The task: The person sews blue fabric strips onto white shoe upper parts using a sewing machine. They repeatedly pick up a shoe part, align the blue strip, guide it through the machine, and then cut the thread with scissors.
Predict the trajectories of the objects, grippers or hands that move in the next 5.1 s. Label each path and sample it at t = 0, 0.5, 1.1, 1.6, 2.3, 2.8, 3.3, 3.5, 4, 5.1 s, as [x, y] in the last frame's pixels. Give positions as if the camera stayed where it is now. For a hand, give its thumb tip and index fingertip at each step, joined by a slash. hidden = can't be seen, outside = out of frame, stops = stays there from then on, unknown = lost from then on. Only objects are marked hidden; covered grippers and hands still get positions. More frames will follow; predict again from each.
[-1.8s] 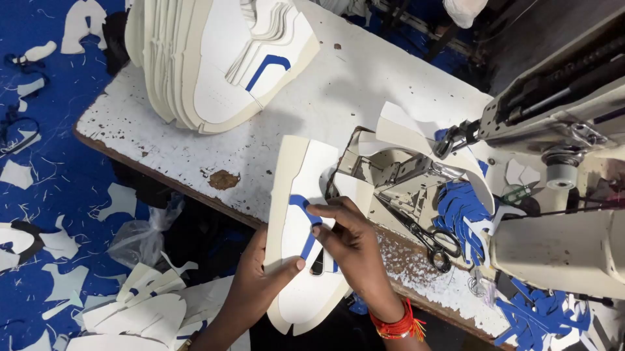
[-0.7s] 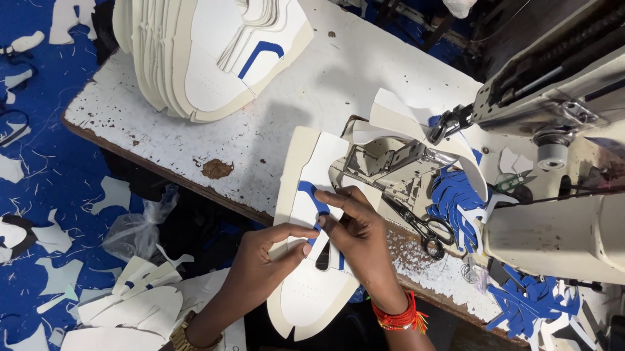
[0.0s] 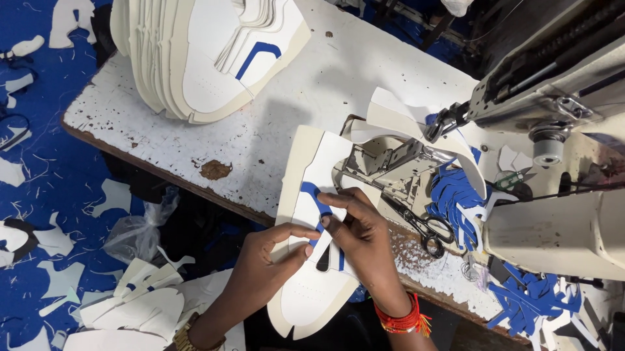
white shoe upper: [318, 234] [326, 240] [358, 243] [360, 200] [362, 167] [371, 171] [394, 168] [403, 175] [426, 185] [427, 181]
blue fabric strip: [324, 210] [341, 218] [385, 238] [393, 198] [398, 170] [407, 161] [417, 142] [416, 141] [417, 149] [418, 152]
left hand: [310, 249]/[318, 238] [322, 261]/[331, 250] [353, 266]/[370, 259] [373, 195]/[392, 197] [380, 150]/[396, 159] [388, 164]/[403, 163] [402, 156]/[417, 147] [404, 167]/[418, 153] [422, 184]/[423, 160] [427, 186]/[428, 158]
right hand: [323, 224]/[320, 197] [342, 228]/[339, 205] [393, 242]/[390, 224] [416, 205]/[419, 182] [414, 187]/[428, 158] [415, 177]/[432, 151] [426, 176]/[436, 147] [449, 185]/[444, 144] [473, 200]/[444, 162] [454, 225]/[477, 197]

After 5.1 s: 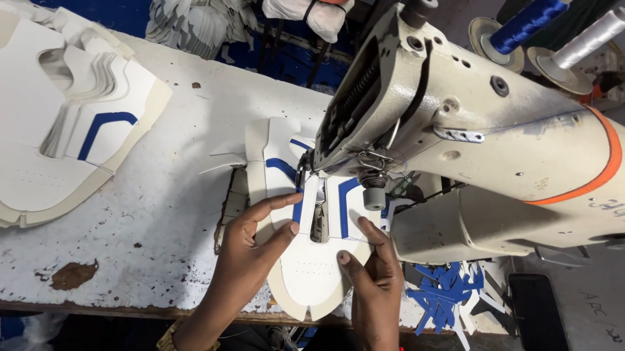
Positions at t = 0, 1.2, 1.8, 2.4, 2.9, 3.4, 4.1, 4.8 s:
white shoe upper: [309, 216] [311, 212] [318, 192] [309, 185] stops
blue fabric strip: [298, 187] [302, 174] [300, 145] [302, 151] [302, 151] [302, 151] [302, 151] [299, 169]
white shoe upper: [293, 138] [293, 138] [293, 138] [243, 126] [265, 113] [203, 126] [224, 106] [225, 103]
black-handled scissors: hidden hidden hidden hidden hidden [286, 248] [267, 237] [314, 252]
left hand: [299, 228]/[298, 197] [298, 217]/[299, 202] [296, 188]/[290, 179] [255, 143]/[257, 134] [294, 139]/[263, 120] [243, 164]/[238, 145] [241, 160]/[230, 133] [303, 159]/[307, 154]
right hand: [340, 256]/[358, 220] [334, 251]/[355, 217] [344, 213]/[358, 187] [348, 277]/[342, 254] unknown

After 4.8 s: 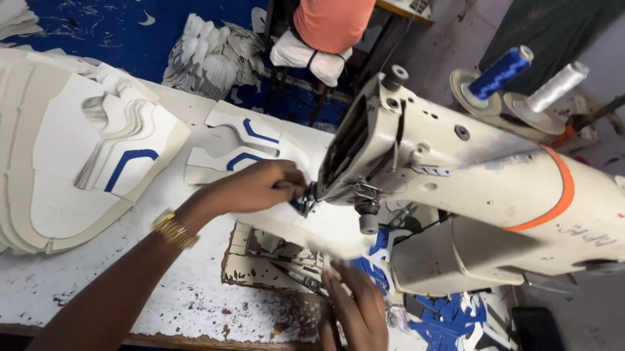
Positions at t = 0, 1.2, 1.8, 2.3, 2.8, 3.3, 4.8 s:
white shoe upper: [308, 216] [286, 216] [291, 214] [286, 224] [283, 221] [286, 222] [294, 207]
blue fabric strip: [298, 205] [292, 260] [297, 234] [295, 232] [294, 227] [305, 209] [303, 196]
black-handled scissors: [312, 283] hidden [322, 293] stops
left hand: [302, 196]/[306, 192] [285, 253]/[282, 217] [289, 226]/[285, 198] [289, 219]/[288, 194] [283, 240]/[276, 213] [289, 209]/[300, 197] [262, 178]/[265, 159]
right hand: [324, 303]/[324, 270] [323, 264]/[308, 239] [308, 260]/[311, 214] [324, 254]/[315, 214] [324, 257]/[314, 213] [316, 253]/[316, 217] [326, 267]/[321, 237]

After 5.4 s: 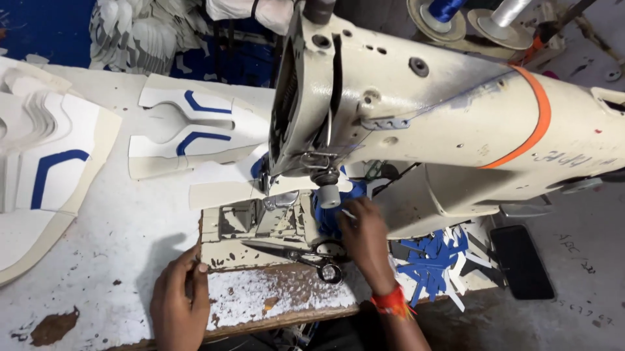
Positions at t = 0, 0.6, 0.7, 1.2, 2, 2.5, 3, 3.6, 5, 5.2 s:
white shoe upper: [31, 161] [31, 161] [31, 161] [30, 177] [194, 324] [189, 337] [185, 339] [190, 341] [199, 345] [199, 345]
blue fabric strip: [349, 214] [346, 206] [346, 204] [369, 244] [280, 297] [175, 316] [173, 321] [185, 321] stops
left hand: [202, 267]/[193, 249] [186, 265]/[177, 250] [123, 255]/[97, 249] [15, 202]/outside outside/[161, 339] outside/[176, 333] outside/[173, 338] outside/[179, 344] outside/[198, 346] outside/[200, 346]
right hand: [342, 214]/[345, 206] [350, 202]/[349, 196] [360, 214]/[355, 209] [386, 240]/[386, 233] [289, 309]/[285, 294] [182, 332]/[170, 315] [177, 337]/[165, 318] [189, 329]/[187, 286] [188, 334]/[177, 316] [189, 332]/[177, 316]

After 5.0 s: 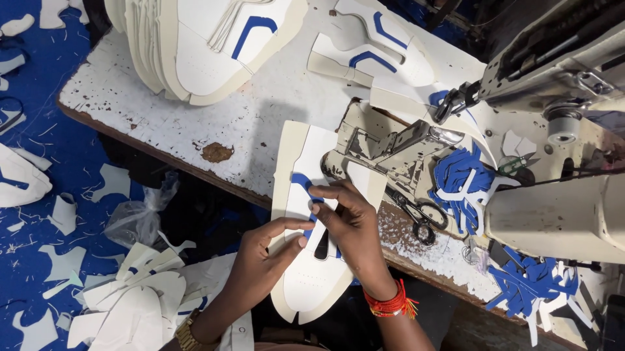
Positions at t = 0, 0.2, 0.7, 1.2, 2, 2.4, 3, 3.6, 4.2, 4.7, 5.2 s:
white shoe upper: [318, 224] [320, 224] [324, 224] [326, 224] [367, 235] [382, 187] [387, 151] [379, 141] [377, 140] [396, 153] [416, 150]
blue fabric strip: [316, 200] [317, 200] [320, 199] [327, 200] [392, 233] [417, 180] [424, 150] [420, 147] [419, 141] [432, 137] [444, 119]
left hand: [306, 240]/[311, 226] [309, 240]/[314, 227] [313, 239]/[318, 221] [314, 241]/[320, 223] [352, 246]/[378, 237] [386, 184]/[409, 182] [394, 139]/[415, 147] [392, 128]/[408, 141] [384, 127]/[402, 138] [403, 148]/[422, 142] [419, 139]/[436, 131]
right hand: [312, 211]/[310, 192] [314, 210]/[311, 191] [323, 206]/[317, 188] [327, 207]/[323, 190] [402, 227]/[400, 207] [432, 187]/[436, 163] [435, 164]/[444, 136] [426, 166]/[440, 139] [419, 159]/[440, 131] [426, 169]/[441, 135] [436, 163]/[448, 130]

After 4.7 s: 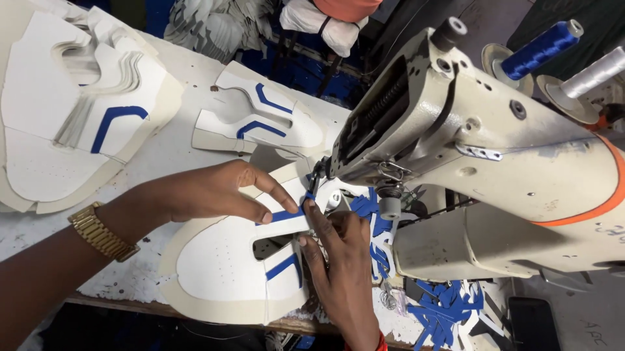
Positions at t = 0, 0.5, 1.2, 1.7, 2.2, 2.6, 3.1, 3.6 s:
white shoe upper: [269, 232] [287, 225] [311, 240] [319, 236] [321, 234] [321, 231] [321, 225] [326, 207]
blue fabric strip: [301, 210] [306, 191] [306, 195] [311, 195] [311, 196] [310, 193] [314, 188] [319, 163]
left hand: [269, 230]/[292, 216] [284, 217]/[303, 202] [303, 237]/[309, 209] [308, 235]/[315, 215] [306, 238]/[314, 219] [307, 236]/[315, 217] [307, 228]/[309, 213] [309, 202]/[306, 188]
right hand: [304, 239]/[311, 204] [308, 234]/[314, 200] [373, 253]/[364, 220] [381, 269]/[369, 248] [391, 266]/[402, 234] [347, 261]/[360, 232] [345, 255]/[364, 226] [359, 225]/[364, 211]

